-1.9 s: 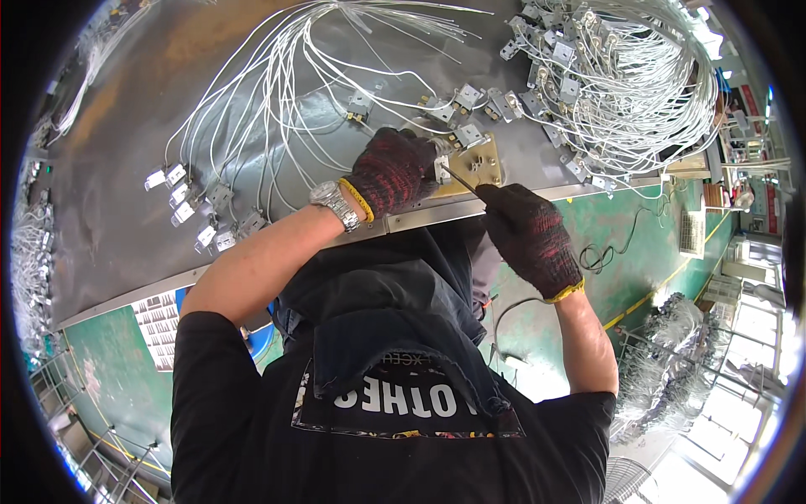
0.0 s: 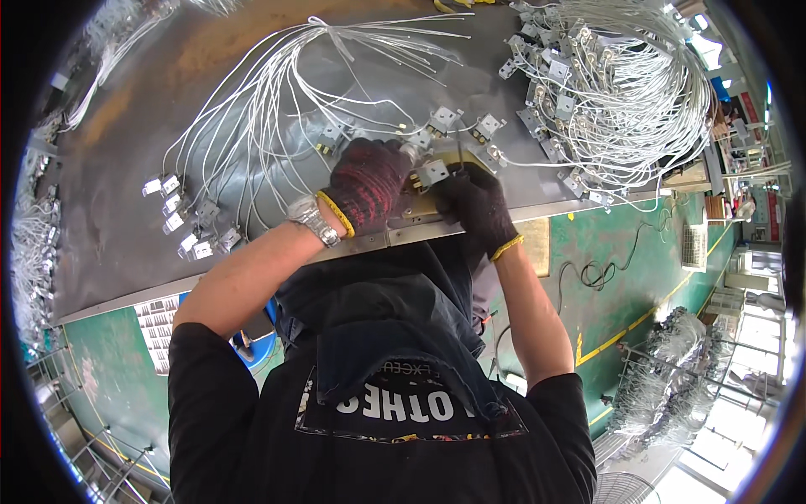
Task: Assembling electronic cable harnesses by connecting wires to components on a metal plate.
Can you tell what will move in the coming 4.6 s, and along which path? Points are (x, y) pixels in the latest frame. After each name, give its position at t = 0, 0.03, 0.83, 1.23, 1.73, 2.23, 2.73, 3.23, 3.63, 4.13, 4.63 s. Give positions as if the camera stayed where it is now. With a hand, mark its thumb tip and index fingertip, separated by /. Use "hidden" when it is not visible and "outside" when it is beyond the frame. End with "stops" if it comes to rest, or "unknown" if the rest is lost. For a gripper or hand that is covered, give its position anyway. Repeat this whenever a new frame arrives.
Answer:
screwdriver: (460, 156) (456, 158) (450, 166) (442, 182) (473, 195) (457, 198) (466, 195) stops
metal component with white wire: (432, 173) (428, 175) (423, 177) (422, 177) (442, 181) stops
left hand: (407, 194)/(399, 162) (405, 196)/(398, 164) (416, 214)/(415, 177) (423, 198)/(420, 169) (434, 195)/(436, 174) (434, 194)/(443, 173) (430, 200)/(440, 171) (431, 199)/(440, 173) (435, 196)/(436, 177) (437, 192)/(435, 175) (433, 197)/(437, 170)
right hand: (446, 184)/(443, 179) (444, 185)/(441, 180) (436, 194)/(439, 179) (435, 206)/(433, 188) (481, 227)/(477, 192) (482, 232)/(473, 202) (491, 228)/(482, 203) (483, 230)/(472, 211) (486, 224)/(479, 199) (479, 219)/(471, 199) (481, 217)/(473, 195)

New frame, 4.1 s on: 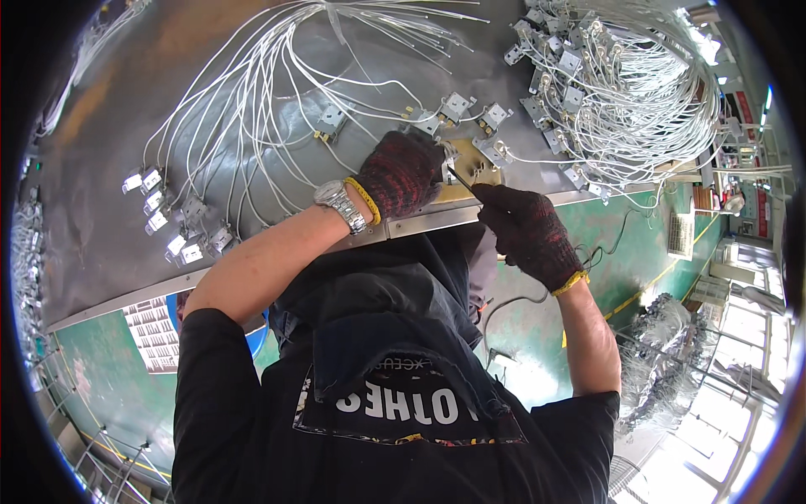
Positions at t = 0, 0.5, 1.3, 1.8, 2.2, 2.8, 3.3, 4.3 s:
screwdriver: (465, 184) (466, 185) (339, 135) (373, 130) (401, 128) (460, 151) (435, 193) (476, 153)
metal component with white wire: (447, 165) (452, 169) (416, 220) (399, 233) (390, 257) (376, 256) stops
metal component with white wire: (331, 120) (331, 120) (331, 120) (306, 132) (377, 145) (439, 170) (427, 180) (437, 172)
left hand: (437, 182)/(435, 163) (431, 186)/(436, 158) (429, 246)/(416, 186) (409, 247)/(395, 208) (401, 262)/(384, 230) (401, 215)/(391, 174) (388, 189)/(379, 167) (407, 183)/(406, 160)
right hand: (484, 214)/(475, 191) (485, 212)/(477, 188) (354, 136)/(343, 117) (342, 126)/(345, 112) (402, 147)/(409, 134) (452, 172)/(458, 163) (430, 215)/(440, 199) (441, 180)/(448, 170)

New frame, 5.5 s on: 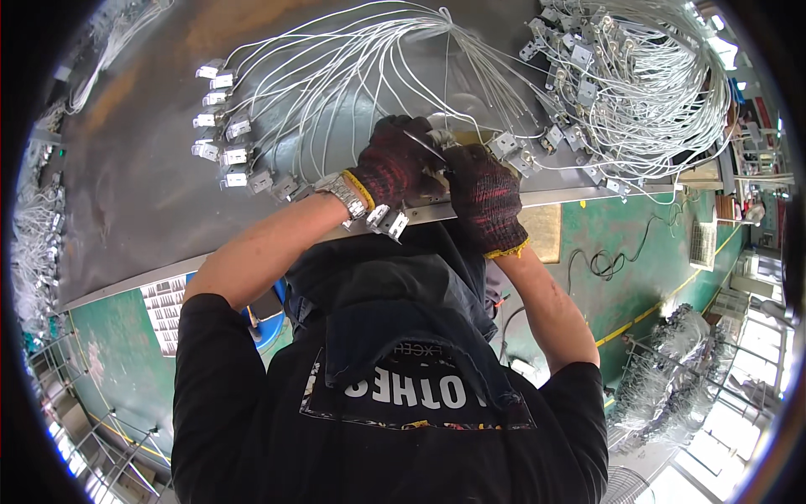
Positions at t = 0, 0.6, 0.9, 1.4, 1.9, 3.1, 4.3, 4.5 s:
screwdriver: (431, 150) (491, 174) (478, 175) (478, 175) (479, 180) (490, 167) (491, 156) (489, 151)
metal component with white wire: (441, 154) (457, 160) (461, 161) (462, 160) (461, 162) (418, 183) hidden hidden
metal component with white wire: hidden (480, 166) (480, 166) (480, 166) (480, 166) (480, 166) (464, 154) (457, 151)
left hand: (438, 178)/(440, 146) (454, 180)/(456, 146) (459, 179)/(458, 149) (461, 174)/(459, 150) (460, 178)/(461, 148) (418, 201)/(407, 178) (443, 150)/(455, 134) (434, 153)/(450, 129)
right hand: (452, 173)/(448, 158) (510, 210)/(505, 182) (503, 204)/(496, 183) (497, 202)/(490, 190) (503, 204)/(493, 198) (473, 198)/(486, 174) (451, 175)/(461, 169) (445, 171)/(458, 166)

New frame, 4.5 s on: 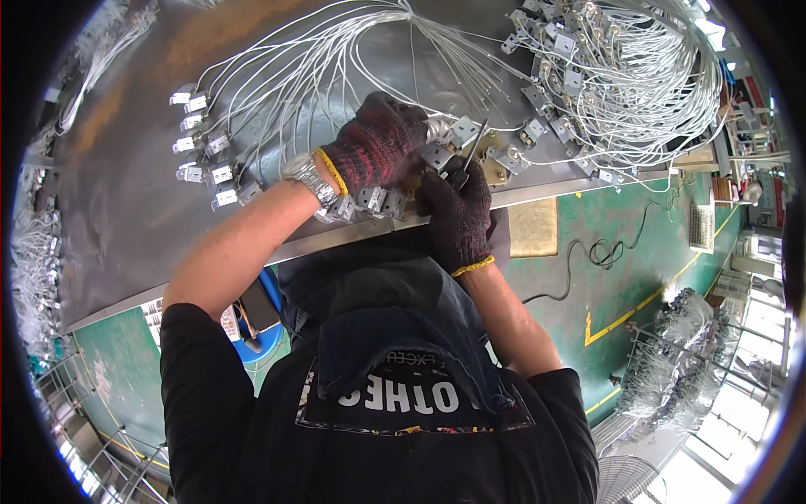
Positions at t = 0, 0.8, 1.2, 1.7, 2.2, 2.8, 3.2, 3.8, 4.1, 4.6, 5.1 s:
screwdriver: (471, 151) (480, 158) (464, 148) (477, 153) (510, 148) (478, 138) (458, 144) (423, 157) (451, 166) (462, 181) (466, 181)
metal component with white wire: (436, 155) (440, 160) (436, 155) (451, 162) (442, 154) (441, 152) (440, 155) (431, 154) (441, 164) stops
metal component with white wire: (463, 130) (463, 130) (463, 130) (473, 131) (468, 152) stops
left hand: (416, 157)/(431, 131) (413, 149)/(428, 131) (406, 153)/(426, 129) (454, 153)/(440, 129) (428, 167)/(420, 144) (407, 174)/(425, 140) (413, 188)/(426, 145) (429, 179)/(432, 148) (438, 183)/(437, 154) (438, 181)/(443, 147) (439, 178)/(445, 148)
right hand: (427, 174)/(440, 168) (448, 185)/(461, 165) (439, 179)/(453, 158) (452, 181)/(468, 161) (477, 174)/(490, 164) (452, 166)/(456, 154) (448, 169)/(455, 157) (432, 180)/(433, 164) (459, 198)/(461, 169) (495, 209)/(486, 187) (495, 206)/(486, 188)

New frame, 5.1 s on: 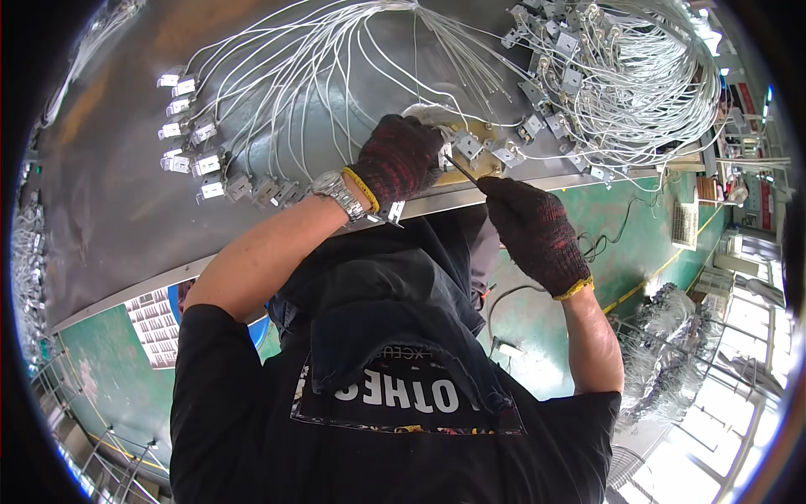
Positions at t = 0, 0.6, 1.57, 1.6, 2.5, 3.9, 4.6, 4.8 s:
screwdriver: (466, 174) (469, 176) (461, 161) (461, 161) (488, 162) (478, 140) (459, 138) (461, 151)
metal component with white wire: (445, 155) (446, 154) (444, 148) (443, 148) (412, 162) hidden hidden hidden
metal component with white wire: (467, 145) (467, 145) (467, 145) (467, 145) (467, 145) (437, 151) (435, 149) (440, 154)
left hand: (434, 170)/(442, 139) (434, 168)/(441, 139) (432, 161)/(435, 137) (432, 160)/(434, 137) (425, 201)/(403, 170) (428, 161)/(422, 117) (418, 148)/(427, 129) (424, 163)/(429, 138)
right hand: (495, 201)/(486, 182) (496, 200)/(490, 181) (488, 201)/(480, 177) (489, 201)/(481, 179) (474, 184)/(490, 164) (447, 168)/(454, 159) (436, 171)/(443, 158) (451, 181)/(456, 162)

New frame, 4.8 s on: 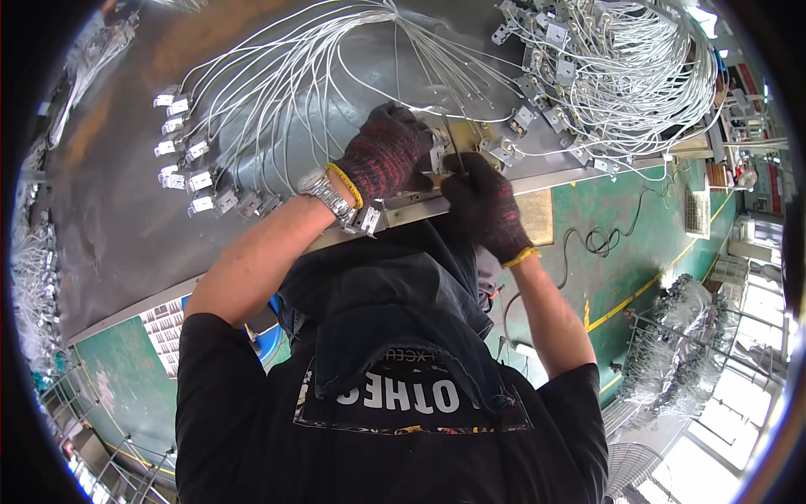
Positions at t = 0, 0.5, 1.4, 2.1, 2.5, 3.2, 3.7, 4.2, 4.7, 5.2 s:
screwdriver: (456, 151) (460, 178) (463, 180) (449, 212) (443, 210) (455, 206) (474, 175) (493, 168) (476, 132) (465, 126)
tied bundle of white wires: (300, 59) (300, 59) (300, 59) (300, 59) (300, 59) (273, 48) (273, 57) (264, 65) stops
metal component with white wire: (436, 156) (438, 160) (437, 157) (383, 173) hidden hidden hidden hidden hidden hidden
metal component with white wire: (521, 118) (521, 118) (521, 118) (521, 118) (521, 118) (494, 112) (478, 146) (466, 158) (439, 148) (435, 145)
left hand: (421, 167)/(424, 141) (429, 182)/(433, 146) (430, 178)/(429, 149) (389, 189)/(368, 168) (440, 130)/(442, 109) (378, 109)/(369, 95) (401, 133)/(378, 118) (436, 174)/(429, 150) (404, 151)/(417, 132) (417, 180)/(429, 128)
right hand: (448, 182)/(452, 163) (488, 213)/(478, 188) (490, 207)/(482, 183) (448, 243)/(444, 224) (443, 244)/(438, 228) (446, 235)/(444, 220) (454, 207)/(456, 188) (454, 205)/(464, 184) (449, 162)/(449, 150) (446, 160)/(451, 146)

